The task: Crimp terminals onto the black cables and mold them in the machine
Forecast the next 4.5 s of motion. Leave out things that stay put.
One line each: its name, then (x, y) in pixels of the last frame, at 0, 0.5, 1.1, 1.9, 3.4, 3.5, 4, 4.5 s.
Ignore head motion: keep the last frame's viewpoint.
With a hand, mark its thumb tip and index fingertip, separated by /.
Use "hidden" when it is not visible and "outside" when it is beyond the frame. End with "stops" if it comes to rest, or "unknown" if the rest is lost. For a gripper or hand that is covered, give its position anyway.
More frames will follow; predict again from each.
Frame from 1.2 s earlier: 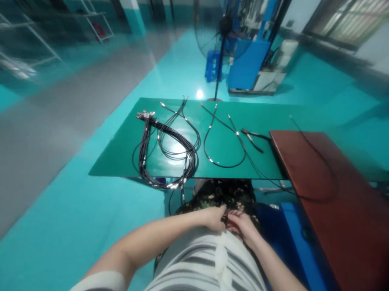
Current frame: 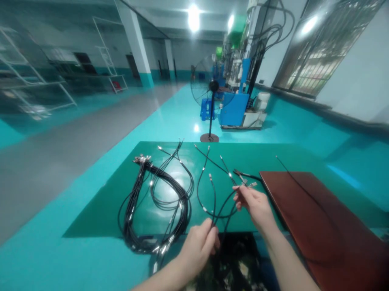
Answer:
bunch of black cables with metal terminals: (216, 218) (228, 213) (191, 185) (184, 177) (199, 197) (198, 196) stops
single black cable: (218, 217) (218, 217) (218, 217) (230, 195) (255, 225) (254, 224) (253, 223) (232, 226)
left hand: (217, 227)/(217, 240) (220, 233)/(219, 243) (195, 178)/(196, 186) (185, 164)/(187, 166) (209, 190)/(207, 199) (208, 191)/(207, 196) (207, 196)/(207, 198) (207, 191)/(204, 194)
right hand: (240, 186)/(233, 190) (233, 185)/(227, 190) (209, 169)/(207, 175) (205, 172)/(202, 174) (215, 199)/(212, 196) (212, 199)/(209, 198) (209, 196)/(209, 201) (225, 182)/(223, 185)

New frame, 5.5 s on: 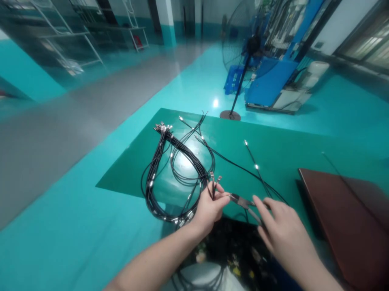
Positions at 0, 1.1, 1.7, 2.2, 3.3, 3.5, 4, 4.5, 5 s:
bunch of black cables with metal terminals: (213, 196) (221, 199) (218, 198) (215, 189) (226, 185) (207, 168) (218, 176) (185, 181) (201, 192)
black-handled pliers: (250, 208) (251, 222) (268, 204) (274, 166) stops
single black cable: (270, 198) (285, 219) (249, 221) (245, 222) (317, 242) (306, 227) (287, 222) (256, 192) (258, 202)
single black cable: (284, 200) (284, 200) (284, 200) (284, 200) (284, 200) (295, 233) (309, 204) (276, 220) (279, 240)
left hand: (232, 196)/(221, 192) (234, 206)/(228, 197) (233, 205)/(228, 196) (233, 190)/(229, 191) (234, 167)/(232, 180) (209, 155)/(210, 165) (226, 158)/(230, 166) (200, 172)/(198, 178) (213, 190)/(215, 192)
right hand: (264, 221)/(255, 199) (265, 232)/(253, 213) (267, 209)/(262, 209) (268, 162)/(274, 161) (328, 179)/(318, 174) (351, 182)/(345, 183) (282, 189)/(278, 191) (249, 206)/(245, 203) (227, 202)/(222, 204)

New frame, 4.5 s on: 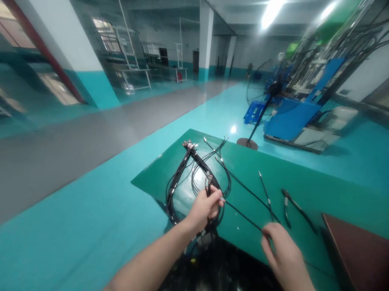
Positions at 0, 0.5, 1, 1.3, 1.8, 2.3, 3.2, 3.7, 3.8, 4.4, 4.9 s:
bunch of black cables with metal terminals: (208, 194) (220, 208) (227, 213) (230, 213) (234, 210) (234, 204) (244, 216) (241, 220) (240, 217) (242, 214) (236, 214)
black-handled pliers: (293, 206) (293, 206) (293, 206) (293, 206) (293, 206) (291, 205) (283, 245) (273, 244) (271, 243) (268, 244) (275, 243)
single black cable: (272, 219) (273, 231) (272, 224) (271, 214) (270, 205) (284, 246) (277, 226) (277, 229) (277, 229) (281, 237) (280, 229)
single black cable: (292, 251) (292, 268) (298, 253) (300, 248) (309, 241) (302, 249) (314, 246) (326, 252) (325, 250) (319, 249) (324, 255)
left hand: (222, 189)/(218, 195) (232, 209)/(232, 212) (239, 217)/(236, 226) (245, 221)/(242, 227) (245, 221)/(241, 219) (247, 212)/(244, 215) (261, 224)/(257, 230) (255, 221)/(250, 226) (255, 220)/(248, 225) (245, 222)/(245, 226) (244, 226)/(243, 230)
right hand: (263, 237)/(260, 232) (242, 225)/(237, 226) (247, 226)/(246, 240) (248, 219)/(246, 225) (258, 208)/(254, 215) (287, 211)/(294, 202) (309, 280)/(285, 239) (297, 279)/(275, 238) (297, 276)/(273, 237) (292, 276)/(271, 240) (298, 276)/(279, 236)

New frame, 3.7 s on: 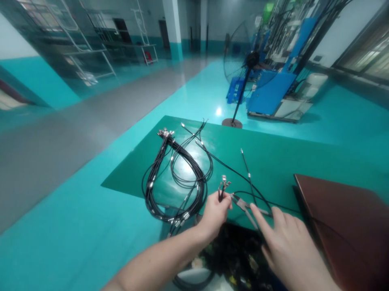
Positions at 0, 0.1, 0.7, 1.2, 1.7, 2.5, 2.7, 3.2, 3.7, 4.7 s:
bunch of black cables with metal terminals: (221, 196) (220, 195) (222, 191) (215, 192) (221, 198) (222, 200) (222, 201) (226, 200) (228, 207) (231, 212)
black-handled pliers: (250, 211) (249, 211) (246, 212) (251, 211) (251, 220) (250, 232) (258, 228) (256, 227) (254, 229) (256, 225)
single black cable: (254, 197) (254, 197) (257, 203) (256, 197) (260, 209) (264, 216) (264, 214) (263, 213) (264, 216) (262, 212)
single black cable: (292, 210) (291, 208) (287, 208) (291, 212) (294, 210) (298, 214) (297, 213) (299, 210) stops
left hand: (234, 195)/(230, 201) (234, 194)/(229, 200) (224, 198)/(225, 202) (223, 202)/(222, 206) (230, 203)/(229, 208) (229, 210)/(228, 213) (232, 211)/(234, 218) (238, 202)/(243, 210) (239, 206)/(240, 216) (235, 212)/(236, 225)
right hand: (272, 235)/(252, 206) (272, 232)/(251, 205) (267, 234)/(249, 208) (272, 233)/(254, 204) (265, 245)/(254, 216) (271, 253)/(250, 222) (276, 250)/(256, 219) (271, 255)/(260, 222) (267, 255)/(258, 223) (277, 254)/(258, 220)

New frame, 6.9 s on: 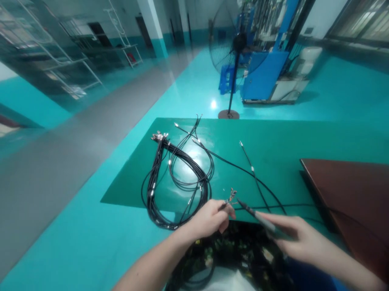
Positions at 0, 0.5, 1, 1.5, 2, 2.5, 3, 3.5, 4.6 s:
bunch of black cables with metal terminals: (224, 207) (218, 203) (225, 209) (244, 206) (243, 208) (237, 202) (235, 211) stops
black-handled pliers: (261, 218) (240, 201) (252, 214) (285, 232) (277, 230) (271, 228) (269, 246) (277, 248) (274, 234)
single black cable: (265, 201) (262, 196) (259, 196) (261, 198) (262, 201) (266, 207) (272, 212) stops
single black cable: (295, 205) (295, 206) (298, 204) (309, 196) (308, 195) (309, 199) (309, 202) (314, 202) (314, 198)
left hand: (229, 210)/(234, 220) (230, 201)/(237, 211) (243, 220)/(244, 219) (262, 213)/(266, 218) (254, 214)/(262, 223) (247, 209)/(248, 211) (245, 221)/(242, 222) (247, 218)/(241, 218) (250, 212)/(248, 215)
right hand: (273, 238)/(254, 214) (242, 215)/(234, 196) (253, 224)/(248, 205) (311, 265)/(290, 228) (304, 257)/(279, 224) (294, 254)/(271, 223) (295, 268)/(263, 234) (298, 271)/(264, 241) (301, 264)/(274, 228)

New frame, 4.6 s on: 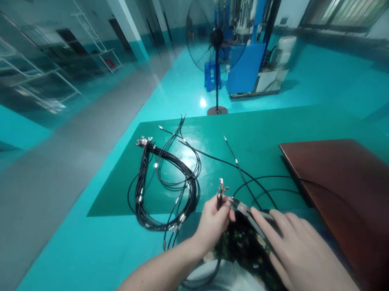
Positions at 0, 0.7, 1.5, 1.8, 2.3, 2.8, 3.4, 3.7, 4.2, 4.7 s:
bunch of black cables with metal terminals: (219, 201) (216, 197) (216, 194) (216, 195) (218, 185) (215, 186) (216, 191) (216, 192) (215, 189) (214, 189)
black-handled pliers: (254, 216) (248, 216) (252, 218) (254, 218) (253, 198) (248, 200) (246, 203) (245, 205) (249, 202) (247, 201)
single black cable: (253, 198) (252, 196) (252, 194) (252, 194) (242, 172) (245, 184) (248, 188) stops
left hand: (231, 200)/(231, 203) (225, 194)/(226, 200) (227, 198)/(226, 200) (229, 199)/(227, 203) (231, 190)/(230, 194) (228, 184)/(228, 188) (227, 188)/(228, 191) (226, 189)/(228, 191) (228, 189)/(227, 194) (229, 193)/(226, 194)
right hand: (278, 238)/(253, 211) (269, 233)/(245, 208) (269, 237)/(245, 209) (275, 241)/(252, 228) (270, 218)/(246, 197) (269, 222)/(248, 195) (267, 222)/(244, 198) (269, 225)/(245, 200) (267, 219)/(246, 196) (269, 219)/(245, 194)

